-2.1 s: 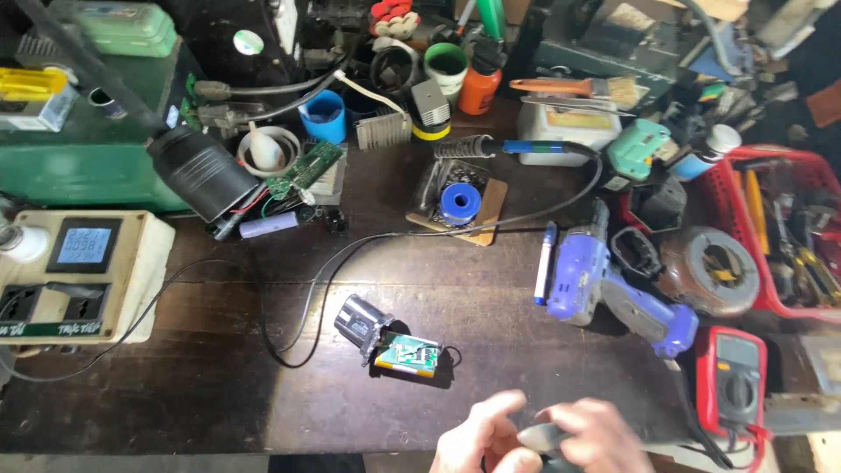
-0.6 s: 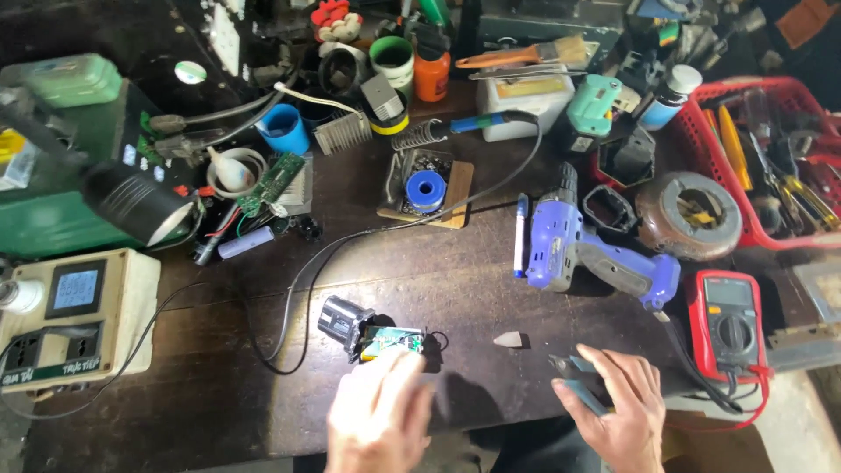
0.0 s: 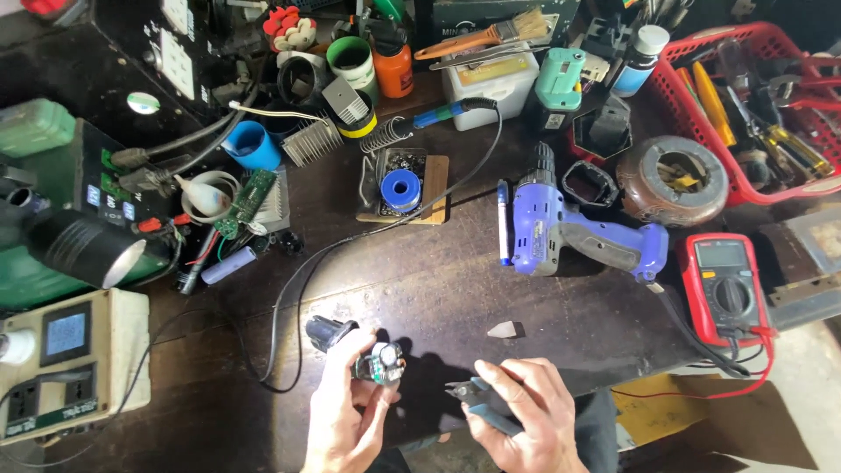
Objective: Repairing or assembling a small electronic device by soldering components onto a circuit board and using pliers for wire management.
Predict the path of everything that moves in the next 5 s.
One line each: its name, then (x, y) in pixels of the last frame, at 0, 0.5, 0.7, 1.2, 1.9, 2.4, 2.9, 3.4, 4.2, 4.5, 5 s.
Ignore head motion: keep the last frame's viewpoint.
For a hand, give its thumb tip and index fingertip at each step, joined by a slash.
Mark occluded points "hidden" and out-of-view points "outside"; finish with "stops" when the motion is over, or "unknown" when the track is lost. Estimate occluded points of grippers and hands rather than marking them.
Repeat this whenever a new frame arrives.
black device with green circuit board and battery: (364, 355) (346, 370) (346, 368) (360, 370) (374, 363) (366, 366) stops
blue-handled flush cutters: (484, 401) (435, 404) (428, 402) (426, 402) (446, 395) (441, 383) (442, 383) (441, 382) (444, 381) (440, 380) (436, 390)
left hand: (392, 383)/(373, 336) (378, 401)/(349, 357) (381, 396)/(351, 349) (393, 398)/(360, 354) (410, 393)/(382, 348) (412, 380)/(380, 343) (394, 387)/(372, 346) (393, 385)/(375, 349) (397, 382)/(374, 347) (404, 387)/(375, 341) (401, 389)/(379, 352)
right hand: (471, 402)/(483, 362) (433, 402)/(441, 369) (429, 406)/(434, 370) (425, 399)/(429, 367) (436, 401)/(444, 361) (439, 387)/(446, 355) (435, 383)/(444, 354) (434, 381)/(443, 352) (435, 376)/(445, 349) (429, 380)/(442, 351) (429, 390)/(431, 362)

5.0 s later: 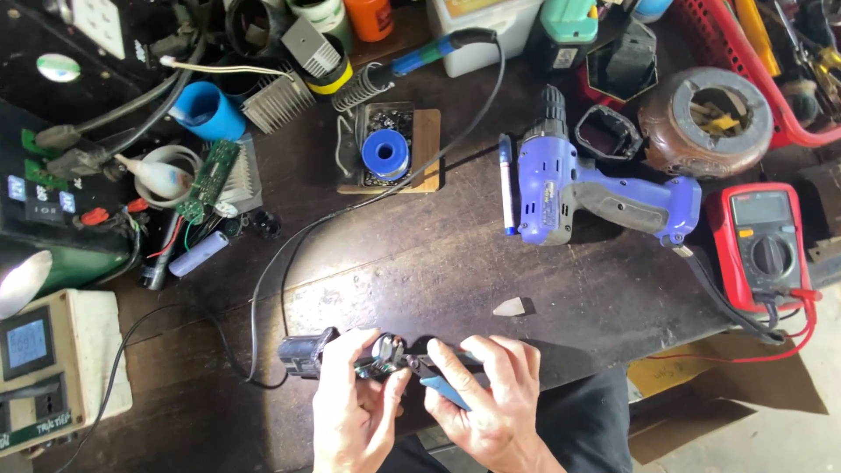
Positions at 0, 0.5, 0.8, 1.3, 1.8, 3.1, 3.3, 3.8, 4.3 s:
black device with green circuit board and battery: (357, 357) (357, 360) (351, 355) (350, 353) (346, 355) (314, 365) (325, 367) stops
blue-handled flush cutters: (440, 374) (431, 382) (431, 373) (424, 374) (425, 374) (415, 361) stops
left hand: (402, 373)/(375, 335) (392, 383)/(370, 336) (387, 375)/(359, 334) (386, 372)/(362, 329) (385, 375)/(363, 332) (353, 381)/(339, 368) (358, 388)/(354, 375) (358, 393)/(351, 377) (363, 386)/(358, 377)
right hand: (433, 375)/(433, 345) (425, 387)/(426, 352) (421, 377)/(426, 343) (415, 371)/(423, 341) (413, 373)/(422, 342) (404, 360)/(421, 330) stops

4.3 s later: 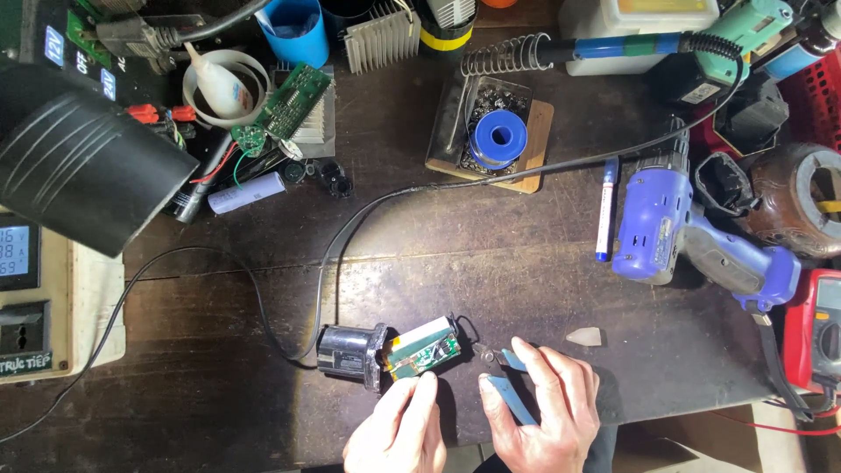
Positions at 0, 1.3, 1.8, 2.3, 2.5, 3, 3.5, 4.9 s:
black device with green circuit board and battery: (389, 353) (407, 356) (438, 360) (440, 400) (440, 402) (452, 400) stops
blue-handled flush cutters: (503, 376) (517, 379) (527, 388) (547, 456) (539, 452) (536, 443) (536, 439) (532, 430)
left hand: (429, 388)/(430, 379) (451, 400)/(443, 394) (464, 388)/(452, 341) (467, 425)/(465, 377) (469, 427)/(465, 376) (487, 429)/(475, 363) (493, 424)/(471, 364) (506, 435)/(474, 376)
right hand: (485, 373)/(519, 343) (500, 379)/(532, 345) (511, 389)/(539, 353) (533, 455)/(557, 412) (526, 457)/(545, 410) (519, 443)/(538, 402) (518, 436)/(540, 398) (518, 436)/(538, 401)

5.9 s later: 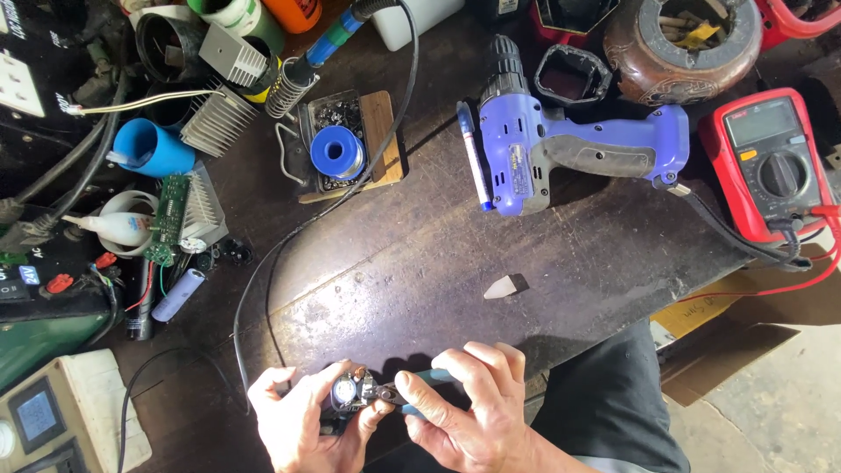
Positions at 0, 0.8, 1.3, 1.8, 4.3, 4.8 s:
blue-handled flush cutters: (413, 393) (419, 395) (422, 391) (425, 394) (461, 336) (461, 336)
left hand: (390, 403)/(353, 367) (398, 410)/(357, 369) (403, 398)/(365, 370) (406, 407)/(363, 368) (386, 402)/(345, 370) (387, 422)/(356, 377)
right hand: (410, 411)/(402, 377) (419, 399)/(407, 374) (421, 402)/(410, 370) (428, 400)/(415, 373) (677, 181)/(657, 199) (408, 420)/(401, 402)

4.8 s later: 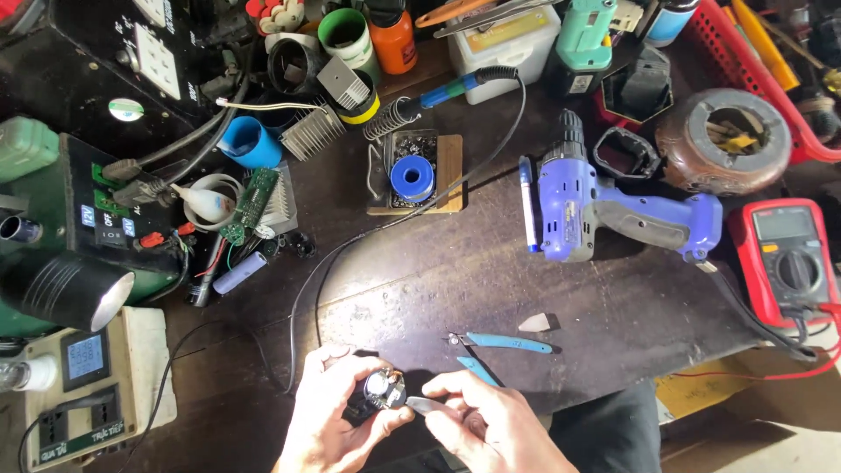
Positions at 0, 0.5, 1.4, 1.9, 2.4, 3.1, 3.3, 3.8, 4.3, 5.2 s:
black device with green circuit board and battery: (378, 390) (383, 398) (392, 397) (392, 392) (391, 395) (380, 380) (378, 373) (372, 390) (377, 395) (377, 409)
blue-handled flush cutters: (482, 352) (482, 352) (482, 352) (482, 352) (482, 352) (482, 352) (482, 352) (486, 359) (475, 437) (421, 466)
folding knife: (436, 410) (444, 425) (443, 423) (442, 418) (441, 419) (511, 309) (502, 262) (549, 266) stops
left hand: (413, 415)/(390, 370) (413, 432)/(399, 383) (419, 420)/(408, 382) (421, 416)/(406, 373) (419, 420)/(405, 378) (398, 406)/(393, 362) (391, 396)/(392, 354) (400, 413)/(390, 367) (403, 416)/(394, 368) (394, 426)/(389, 400)
right hand: (432, 416)/(425, 401) (421, 434)/(417, 426) (418, 427)/(418, 421) (420, 419)/(425, 410) (418, 424)/(423, 415) (511, 337)/(505, 306) (516, 290)/(512, 264) (474, 374)/(500, 338) (457, 447)/(484, 427) (426, 461)/outside

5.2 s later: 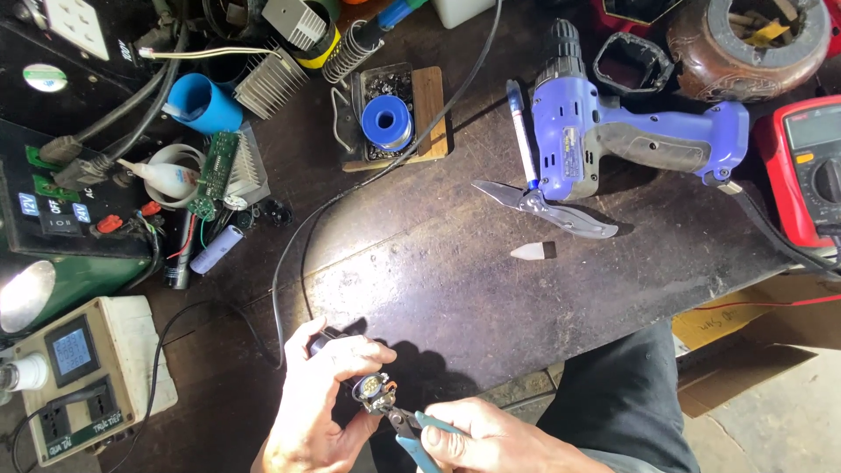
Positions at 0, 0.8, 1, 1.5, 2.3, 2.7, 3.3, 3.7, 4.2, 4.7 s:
blue-handled flush cutters: (419, 434) (433, 424) (432, 423) (434, 425) (432, 421) (434, 417) (431, 418) (433, 415) (429, 421) (421, 422)
left hand: (385, 397)/(375, 372) (385, 395)/(382, 376) (388, 393)/(380, 377) (390, 395)/(380, 376) (386, 403)/(380, 363) (395, 390)/(381, 372) (392, 387)/(376, 367) (390, 397)/(376, 367) (392, 389)/(376, 362) (390, 374)/(372, 365)
right hand: (420, 431)/(449, 455) (421, 418)/(454, 460) (420, 421)/(452, 461) (424, 418)/(467, 450) (421, 429)/(464, 447) (419, 417)/(464, 456) (420, 427)/(466, 437) (420, 416)/(460, 455) (417, 430)/(458, 438) (424, 410)/(437, 440)

